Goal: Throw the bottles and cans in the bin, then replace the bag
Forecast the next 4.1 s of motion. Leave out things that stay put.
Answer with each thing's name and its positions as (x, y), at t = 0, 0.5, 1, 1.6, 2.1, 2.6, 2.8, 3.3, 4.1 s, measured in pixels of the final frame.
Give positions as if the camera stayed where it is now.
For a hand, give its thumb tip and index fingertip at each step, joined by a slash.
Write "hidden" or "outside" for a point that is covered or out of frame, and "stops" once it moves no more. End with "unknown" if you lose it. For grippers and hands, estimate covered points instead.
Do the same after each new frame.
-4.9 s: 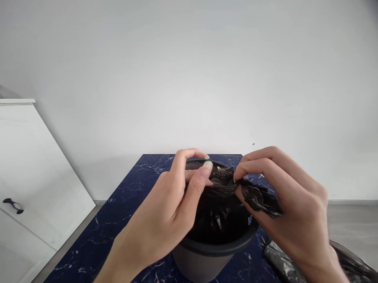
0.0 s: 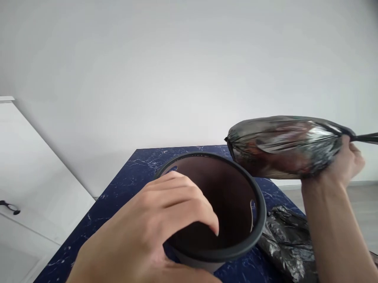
tied black bag of bottles and cans: (286, 147) (252, 167) (251, 169) stops
empty black bin liner: (289, 244) (289, 244) (289, 244) (289, 244) (289, 244) outside outside outside outside
mauve waste bin with dark rim: (210, 220) (208, 208) (190, 197) (187, 200) (186, 205) stops
left hand: outside/(220, 243) (217, 236)/(199, 242) (198, 208)/(186, 212) (193, 217)/(176, 222) (192, 233)/(188, 221) outside outside outside outside
right hand: (330, 137)/(331, 145) (270, 151)/(266, 155) unknown

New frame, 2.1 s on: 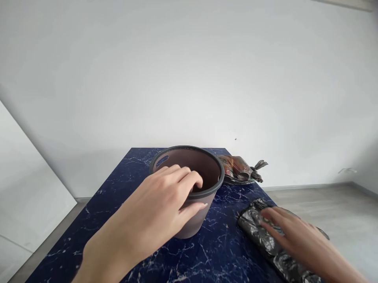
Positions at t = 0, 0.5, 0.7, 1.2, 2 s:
empty black bin liner: (275, 240) (277, 275) (257, 279) outside outside
left hand: (201, 203)/(198, 195) outside outside outside outside
right hand: (261, 221)/(260, 220) (246, 280)/outside outside/(262, 280) outside outside

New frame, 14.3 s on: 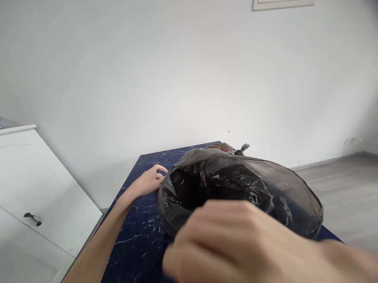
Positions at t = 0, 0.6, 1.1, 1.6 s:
empty black bin liner: (236, 193) (224, 220) (220, 227) (209, 208)
mauve waste bin with dark rim: (208, 218) (208, 218) (208, 218) (203, 206)
left hand: (174, 178)/(167, 173) (182, 165)/(180, 176) (167, 188)/(176, 154) (189, 234)/(179, 174)
right hand: (178, 271)/outside (207, 145)/(194, 157) (233, 210)/(212, 175) (216, 217)/(225, 206)

